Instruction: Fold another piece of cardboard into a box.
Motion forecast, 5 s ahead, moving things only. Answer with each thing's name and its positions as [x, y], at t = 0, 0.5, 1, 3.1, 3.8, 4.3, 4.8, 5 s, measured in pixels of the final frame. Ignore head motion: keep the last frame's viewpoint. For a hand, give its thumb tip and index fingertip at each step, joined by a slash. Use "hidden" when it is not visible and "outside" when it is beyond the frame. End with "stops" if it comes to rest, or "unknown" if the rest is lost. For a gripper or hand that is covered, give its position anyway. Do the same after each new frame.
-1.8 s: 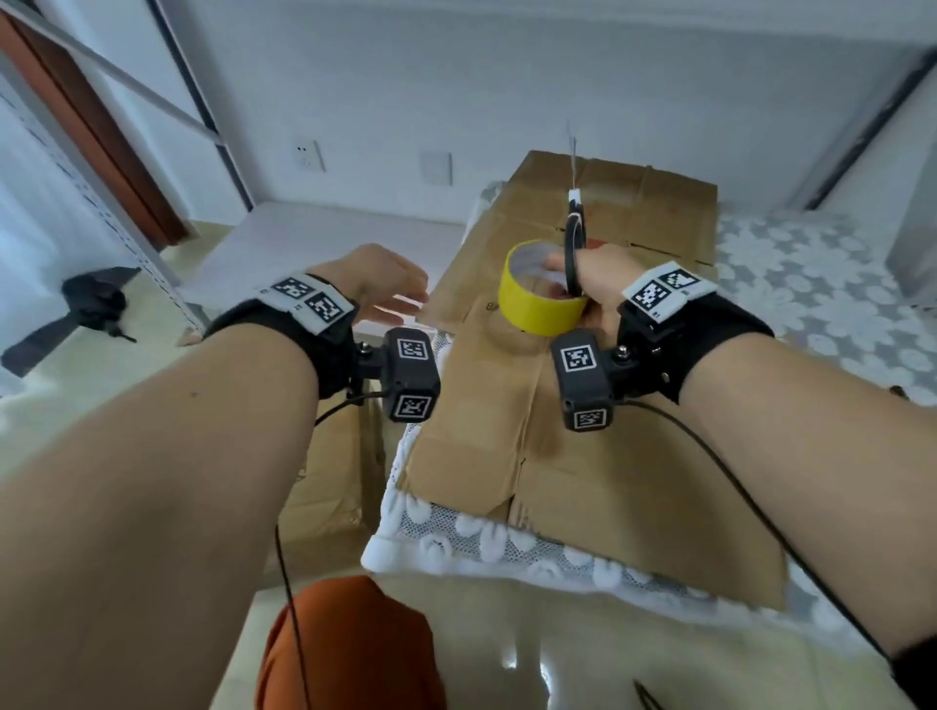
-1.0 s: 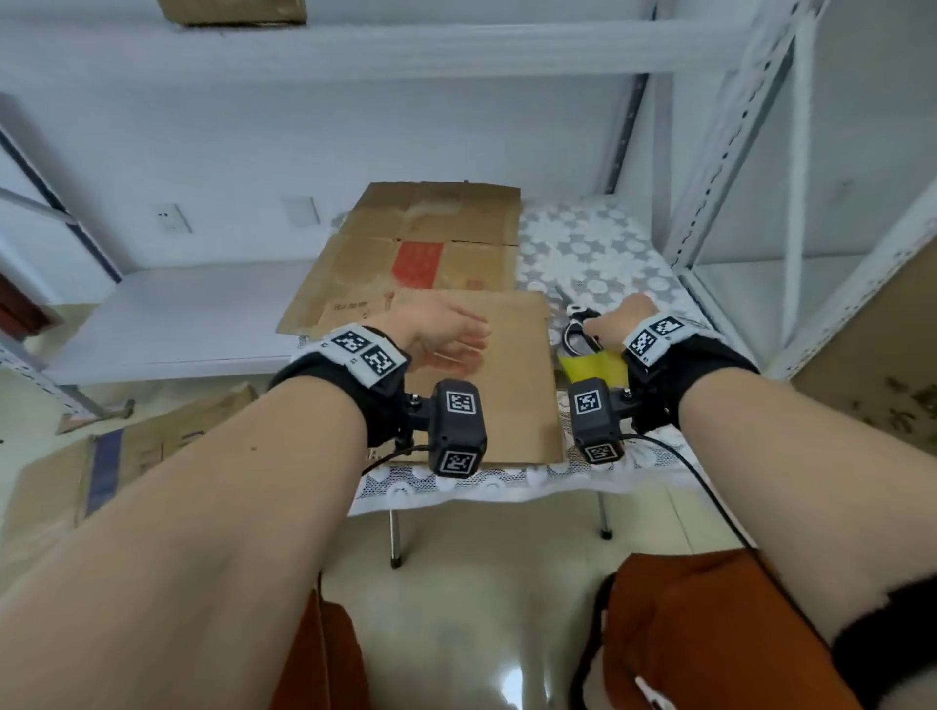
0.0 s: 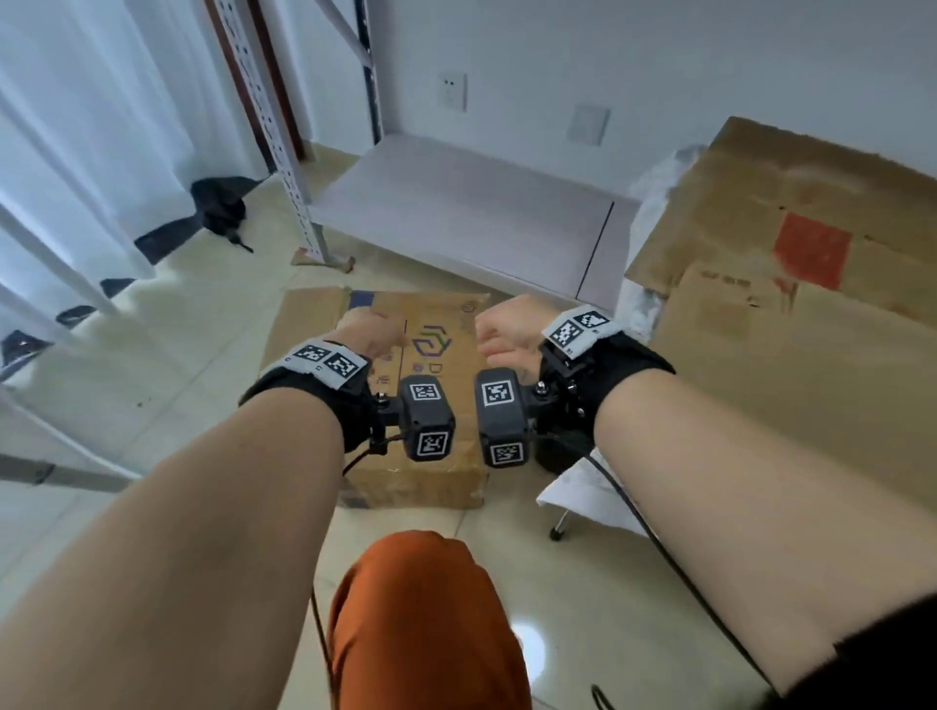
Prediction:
plain brown cardboard box: [798, 373] [798, 373] [798, 373] [784, 399] [790, 393] [793, 396] [899, 282] [852, 286]
large carton with blue print: [384, 388] [370, 378] [391, 333] [454, 372] stops
right hand: [472, 332]/[478, 327] [459, 401]/[475, 404] [479, 402]/[509, 406] outside outside outside outside outside

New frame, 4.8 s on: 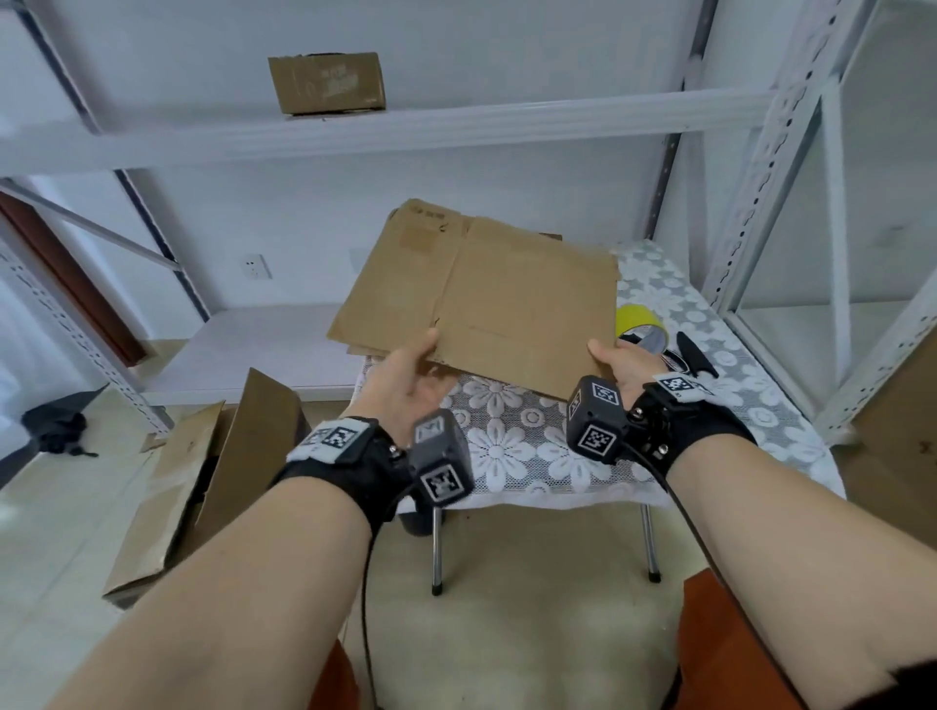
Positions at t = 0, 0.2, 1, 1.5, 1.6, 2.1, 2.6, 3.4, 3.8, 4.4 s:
plain brown cardboard box: [483, 300] [464, 311] [495, 303] [499, 301] [498, 307] [522, 241] [510, 286] [513, 292] [520, 291] [508, 290]
left hand: [438, 341]/[446, 345] [445, 345]/[453, 343] [508, 317]/[491, 293] [504, 341]/[494, 299] [490, 342]/[487, 309] [465, 273]/[474, 238] [459, 318]/[462, 284] [531, 280]/[512, 193] [484, 288]/[516, 235] [478, 269]/[486, 233]
right hand: [579, 342]/[582, 347] [571, 359]/[588, 354] [481, 364]/[522, 293] [518, 345]/[547, 291] [522, 356]/[551, 295] [563, 301]/[579, 248] [556, 293]/[566, 262] [559, 310]/[559, 296] [576, 288]/[602, 231] [571, 268]/[561, 236]

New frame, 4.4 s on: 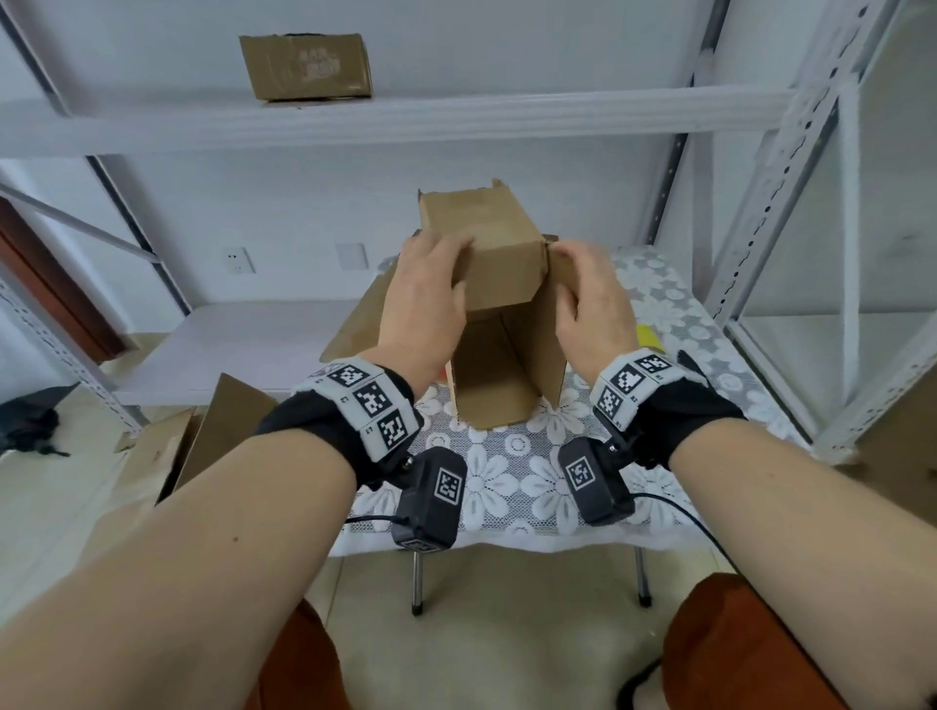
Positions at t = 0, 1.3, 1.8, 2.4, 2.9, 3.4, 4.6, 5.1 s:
plain brown cardboard box: [495, 303] [501, 300] [490, 296] [482, 296] [479, 289] [474, 286] [462, 290] [476, 294]
left hand: [458, 284]/[469, 244] [453, 290]/[474, 259] [438, 288]/[459, 259] [463, 306]/[455, 259] [449, 314]/[443, 234] [463, 287]/[453, 242] [385, 263]/[373, 293] [394, 267]/[392, 217]
right hand: [563, 286]/[552, 249] [501, 424]/[494, 400] [497, 396]/[488, 393] [481, 386]/[491, 369] [496, 393]/[491, 372] [516, 389]/[531, 392] [532, 211]/[513, 205] [541, 245]/[562, 213]

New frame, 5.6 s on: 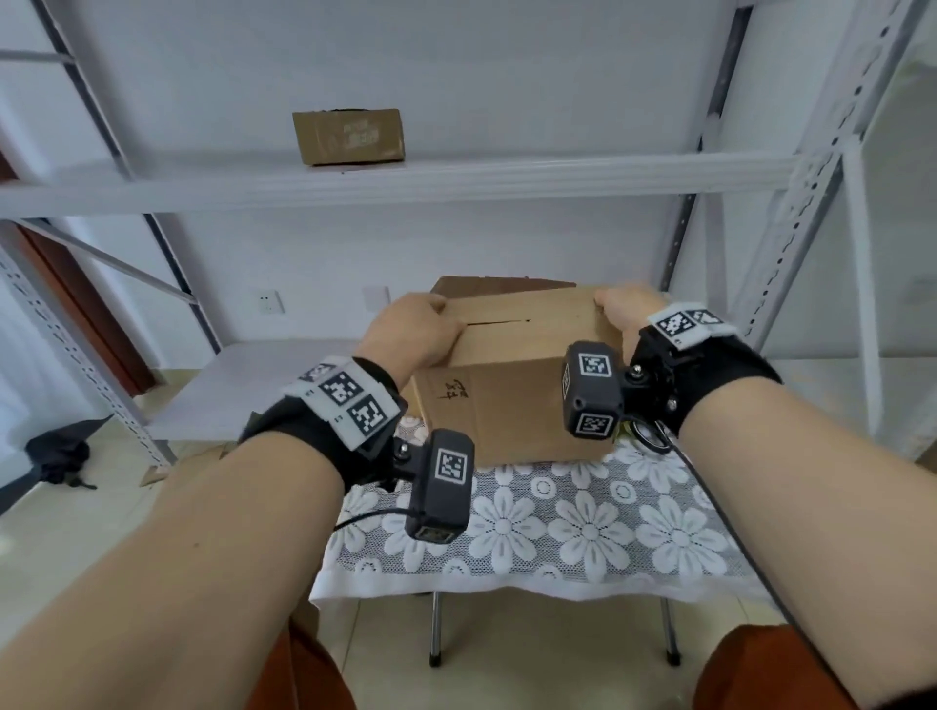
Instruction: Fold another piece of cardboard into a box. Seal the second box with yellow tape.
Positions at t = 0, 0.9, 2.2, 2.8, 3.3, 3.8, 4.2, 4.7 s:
yellow tape roll: [650, 401] [650, 401] [644, 385] [682, 348] [621, 250] [542, 292] [508, 301] [497, 291]
plain brown cardboard box: [512, 373] [532, 387] [547, 389] [555, 395] [540, 405] [517, 406] stops
left hand: [459, 311]/[445, 301] [613, 412]/[596, 313] [616, 393]/[594, 299] [622, 394]/[600, 300] [619, 392]/[571, 334] [558, 296]/[552, 313] [475, 289]/[489, 269] [470, 280]/[477, 288]
right hand: [607, 296]/[605, 303] [616, 324]/[604, 299] [644, 411]/[634, 367] [677, 369]/[669, 372] [630, 259]/[617, 265] [561, 284]/[545, 293] [490, 285]/[499, 295] [501, 283]/[507, 286]

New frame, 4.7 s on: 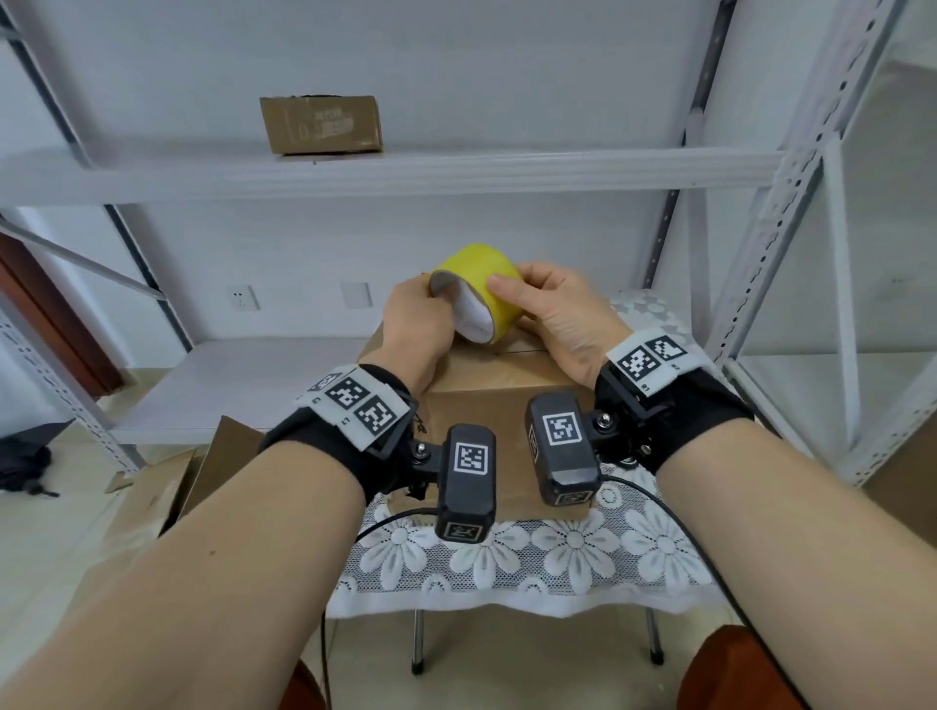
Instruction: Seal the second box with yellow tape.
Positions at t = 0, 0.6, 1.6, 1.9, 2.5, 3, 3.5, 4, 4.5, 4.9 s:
yellow tape roll: [476, 293] [481, 288] [513, 285] [507, 300] [498, 296] [505, 301] [493, 291] [484, 288] stops
left hand: [447, 280]/[456, 288] [462, 297]/[461, 292] [481, 276]/[487, 273] [479, 257]/[491, 271] [455, 289]/[481, 261] [473, 279]/[489, 294] [489, 251]/[477, 250] [476, 244]/[471, 257] [464, 239]/[463, 261] [471, 242]/[464, 260]
right hand: [479, 285]/[486, 287] [492, 274]/[484, 294] [496, 261]/[510, 298] [503, 255]/[521, 262] [501, 255]/[493, 302] [491, 288]/[483, 295] [482, 311]/[470, 293] [488, 294]/[473, 296] [494, 294]/[471, 293] [494, 302]/[489, 318]

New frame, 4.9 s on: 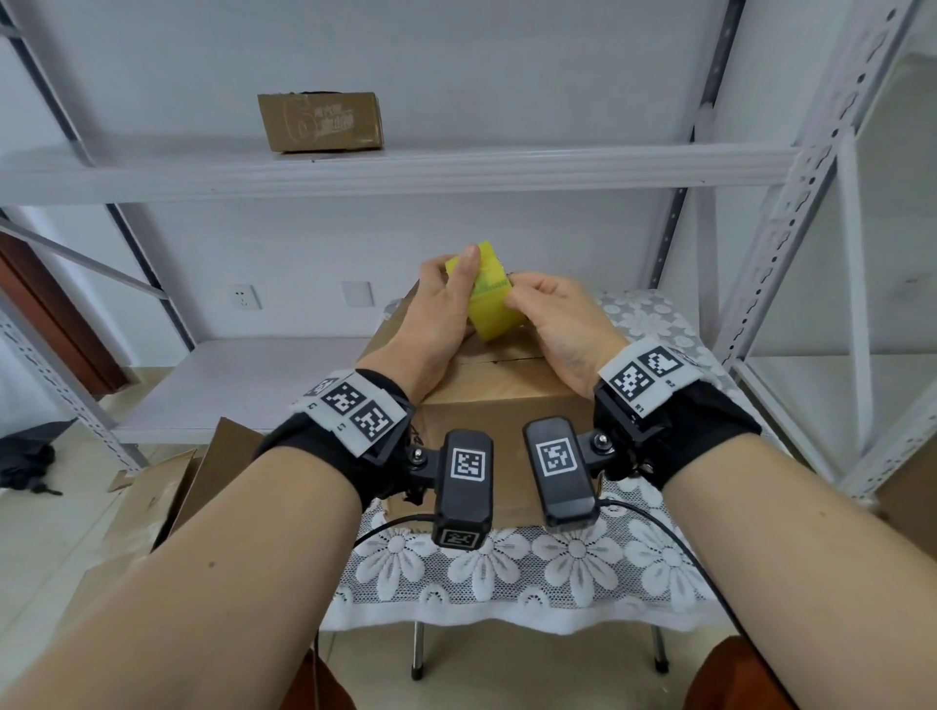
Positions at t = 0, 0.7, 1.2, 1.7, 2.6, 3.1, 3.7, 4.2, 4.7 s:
yellow tape roll: [485, 291] [485, 291] [483, 290] [483, 289] [503, 268] stops
left hand: [470, 243]/[463, 261] [470, 243]/[462, 261] [470, 244]/[462, 264] [469, 240]/[463, 269] [519, 317]/[479, 233] [512, 264]/[479, 264] [513, 255]/[483, 279] [519, 281]/[485, 261] [517, 253]/[511, 287]
right hand: [494, 306]/[489, 323] [505, 315]/[474, 305] [500, 297]/[476, 293] [492, 273]/[491, 290] [523, 266]/[516, 278] [514, 267]/[512, 285] [504, 279]/[513, 285] [522, 261]/[515, 275] [516, 252]/[508, 275]

